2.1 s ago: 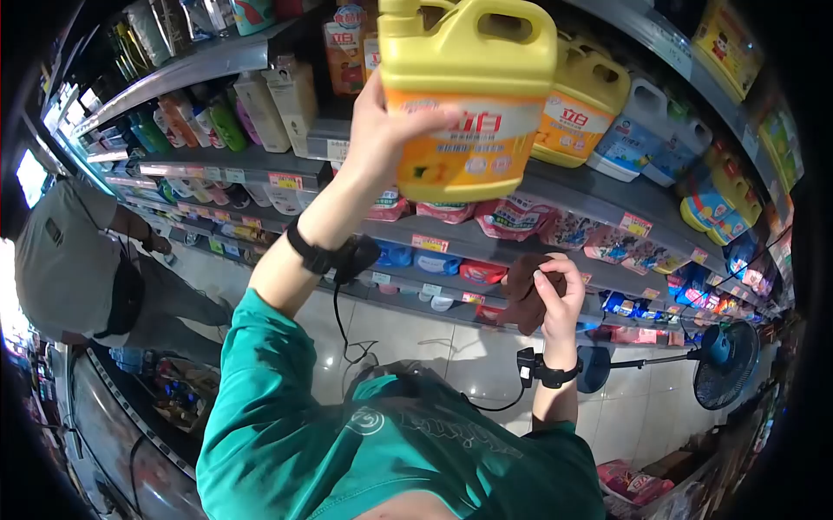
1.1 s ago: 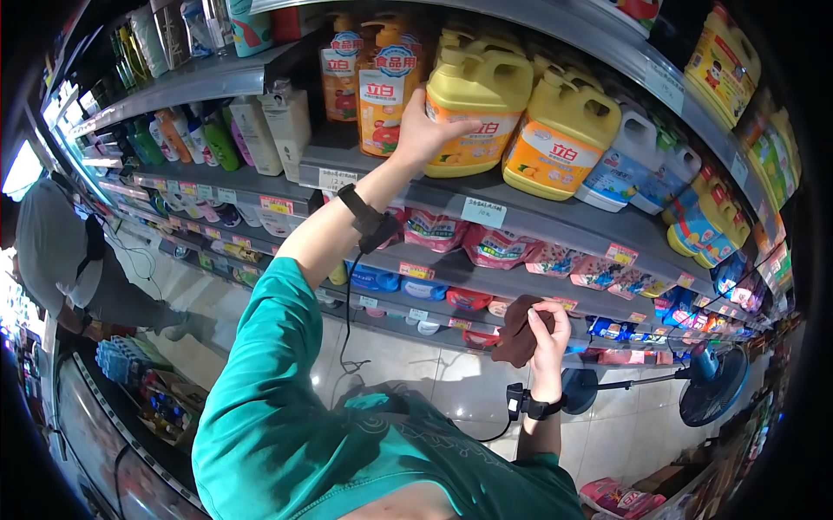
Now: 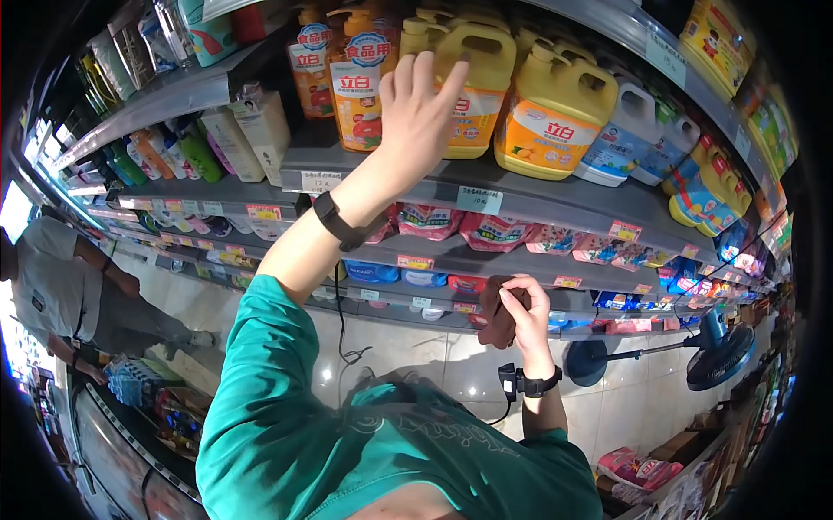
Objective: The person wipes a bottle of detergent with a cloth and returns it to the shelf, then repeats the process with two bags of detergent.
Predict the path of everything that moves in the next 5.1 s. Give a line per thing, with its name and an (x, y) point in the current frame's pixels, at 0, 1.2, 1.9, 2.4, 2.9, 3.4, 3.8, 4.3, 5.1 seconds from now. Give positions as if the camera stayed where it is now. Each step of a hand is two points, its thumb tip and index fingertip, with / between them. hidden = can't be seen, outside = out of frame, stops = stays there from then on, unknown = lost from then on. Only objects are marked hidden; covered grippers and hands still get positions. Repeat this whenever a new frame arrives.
yellow detergent jug: (469, 94) (454, 95) (466, 91) (476, 160) stops
yellow detergent jug: (554, 117) (554, 117) (554, 117) (554, 117) (558, 124) (589, 168) (575, 302) (555, 323) (508, 293)
brown cloth: (498, 312) (473, 338) (519, 330) (560, 316) (569, 316) (569, 321) (566, 355) (557, 373) (543, 366)
left hand: (444, 115)/(467, 60) (480, 128)/(492, 72) (492, 124)/(487, 71) (564, 90)/(552, 39) (619, 103)/(608, 66) (650, 165)/(629, 145) (623, 331)/(593, 288) (611, 338)/(585, 309) (532, 342)/(512, 297)
right hand: (502, 293)/(505, 288) (478, 320)/(481, 314) (527, 309)/(530, 304) (564, 298)/(565, 293) (573, 298)/(575, 293) (574, 305)/(575, 299) (560, 334)/(559, 297) (552, 340)/(545, 305) (549, 350)/(533, 315)

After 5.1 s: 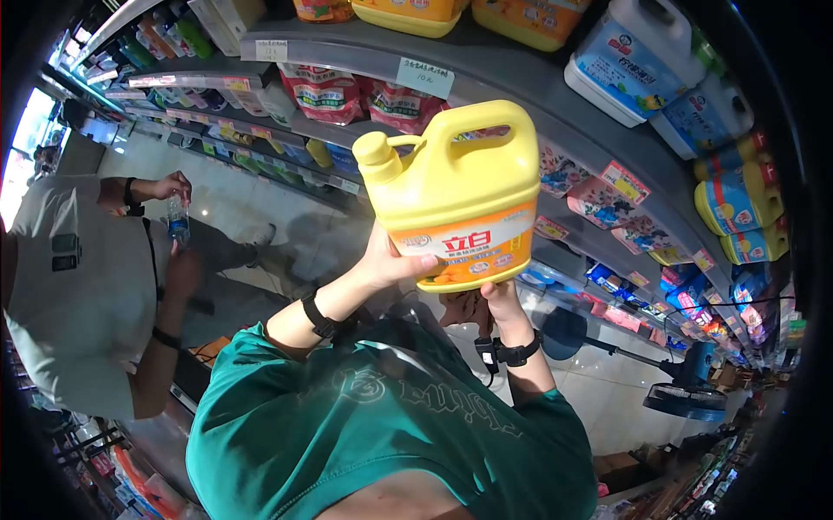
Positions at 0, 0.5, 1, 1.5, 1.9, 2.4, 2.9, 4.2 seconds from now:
yellow detergent jug: (456, 205) (470, 248) (456, 270) (449, 263) (457, 267) (445, 267) (446, 267) (453, 258)
brown cloth: (465, 308) (560, 267) (512, 244) (496, 249) (523, 253) (501, 256) (504, 246) (526, 231)
left hand: (432, 262)/(433, 199) (467, 277)/(462, 236) (461, 290)/(460, 252) (464, 293)/(454, 253) (454, 293)/(455, 249) (454, 296)/(445, 257) (445, 294)/(450, 250) (441, 279)/(454, 235)
right hand: (473, 289)/(477, 241) (588, 261)/(611, 228) (516, 238)/(520, 225) (495, 245)/(510, 226) (530, 243)/(538, 229) (493, 265)/(502, 244) (502, 257)/(508, 239) (519, 230)/(530, 212)

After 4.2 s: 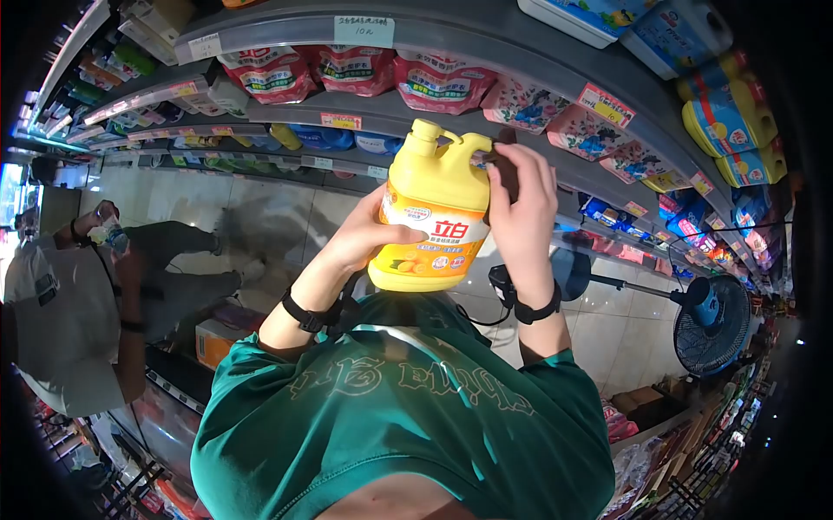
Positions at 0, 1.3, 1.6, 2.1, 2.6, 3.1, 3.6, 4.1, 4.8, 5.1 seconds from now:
yellow detergent jug: (433, 213) (442, 196) (432, 215) (428, 200) (430, 217) (388, 159) (405, 178) (418, 200) (432, 213) (439, 220)
brown cloth: (504, 169) (487, 199) (472, 193) (502, 198) (530, 171) (426, 211) (495, 201) (454, 192) (491, 198) (510, 195)
left hand: (419, 238)/(426, 188) (441, 235)/(424, 190) (437, 240)/(427, 193) (413, 238)/(408, 182) (376, 232)/(408, 194) (376, 181)/(376, 147) (386, 203)/(394, 159) (421, 229)/(410, 178) (434, 247)/(421, 191) (434, 258)/(427, 189)
right hand: (496, 170)/(505, 148) (474, 211)/(486, 193) (453, 216)/(452, 182) (501, 197)/(511, 179) (521, 162)/(528, 141) (404, 261)/(381, 243) (480, 197)/(487, 175) (438, 212)/(430, 196) (482, 175)/(486, 154) (499, 169)/(500, 147)

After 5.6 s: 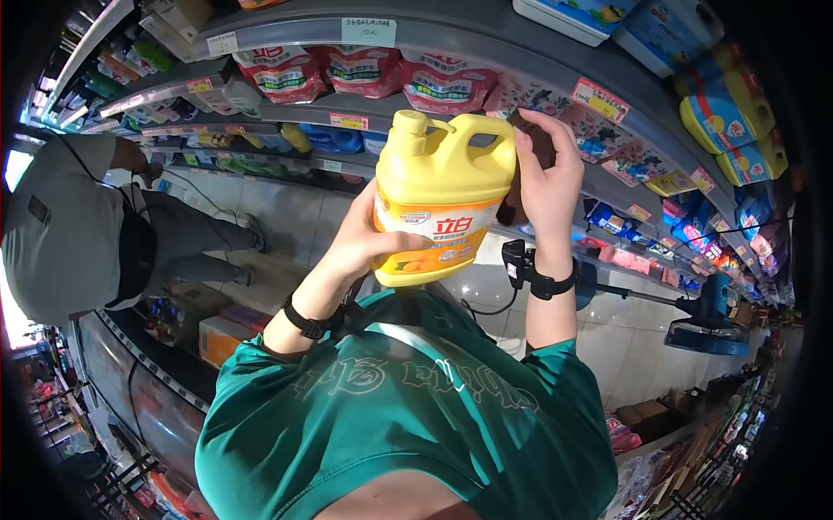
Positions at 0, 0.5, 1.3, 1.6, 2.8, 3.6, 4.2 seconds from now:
yellow detergent jug: (439, 201) (426, 204) (383, 166) (411, 216) (392, 192) (403, 184) (393, 201)
brown cloth: (527, 162) (460, 172) (481, 220) (502, 167) (476, 190) (459, 185) (437, 179)
left hand: (420, 244)/(417, 174) (424, 240)/(416, 180) (337, 193)/(372, 160) (355, 232)/(398, 198) (342, 218)/(372, 177) (350, 167)/(398, 165) (380, 185)/(425, 184)
right hand: (520, 137)/(525, 116) (442, 196)/(435, 166) (471, 224)/(473, 203) (483, 163)/(493, 137) (470, 162)/(461, 143) (434, 175)/(436, 152) (422, 196)/(417, 166)

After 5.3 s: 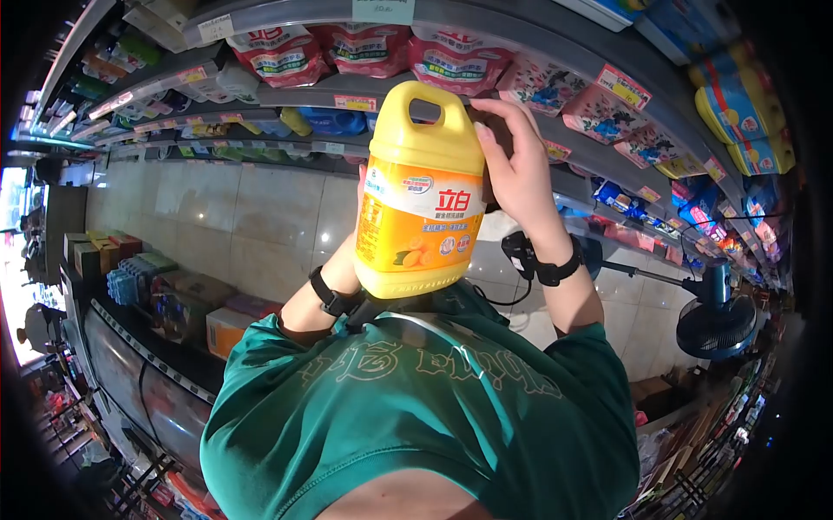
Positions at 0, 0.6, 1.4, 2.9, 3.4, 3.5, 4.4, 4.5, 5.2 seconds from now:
yellow detergent jug: (422, 192) (409, 143) (421, 175) (491, 144) outside outside outside outside outside
brown cloth: (492, 146) (440, 205) (501, 130) (554, 207) (553, 195) (556, 198) (539, 190) (537, 191) (529, 202)
left hand: (371, 159)/(446, 161) (358, 163)/(433, 169) (374, 143)/(445, 147) (460, 145)/(460, 95) outside outside unknown
right hand: (484, 128)/(478, 104) (404, 273)/(376, 258) (492, 132)/(490, 106) (514, 228)/(519, 145) (574, 158)/(569, 150) (578, 162)/(574, 154) (558, 157)/(553, 151) (554, 156)/(549, 152) (542, 171)/(538, 166)

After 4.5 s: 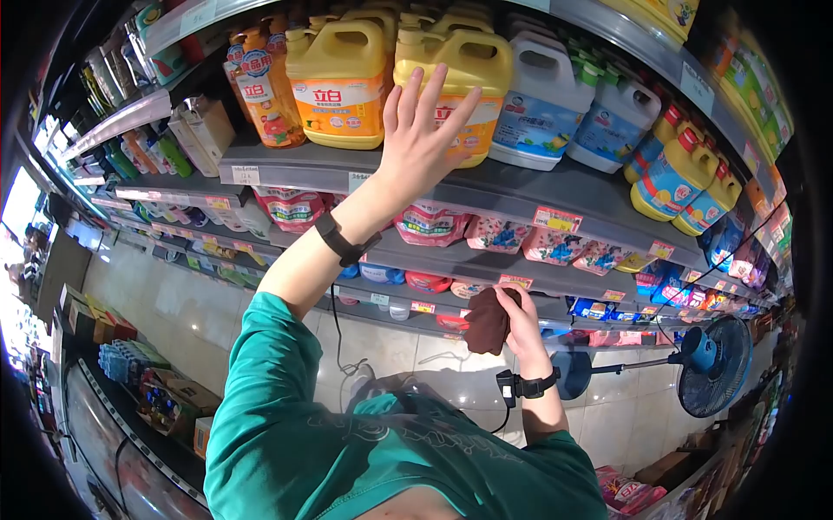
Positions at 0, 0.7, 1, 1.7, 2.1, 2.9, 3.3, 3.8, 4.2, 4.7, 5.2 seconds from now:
yellow detergent jug: (450, 97) (443, 93) (439, 114) stops
brown cloth: (489, 320) (485, 329) (473, 346) (452, 338) (515, 335) (567, 292) (583, 292) (578, 296) (564, 298) (556, 261) (555, 258)
floral detergent pouch with pink cap: (497, 234) (497, 234) (497, 234) (497, 234) (497, 234) (507, 236) (510, 238) (507, 243) (510, 250) (496, 244) (484, 243)
left hand: (458, 150)/(476, 91) (443, 154)/(461, 91) (414, 316)/(418, 297) (426, 365)/(434, 335) (503, 325)/(514, 326) (499, 233)/(488, 221) (508, 222)/(497, 209) (506, 241)/(503, 226) (502, 266)/(507, 244) (485, 236)/(485, 226) (462, 250)/(466, 243)
right hand: (500, 290)/(497, 288) (493, 304)/(491, 300) (481, 324)/(481, 320) (466, 322)/(470, 311) (522, 331)/(530, 310) (581, 286)/(572, 276) (595, 287)/(591, 274) (590, 291)/(586, 279) (575, 293)/(571, 281) (563, 256)/(565, 241) (563, 252)/(568, 234)

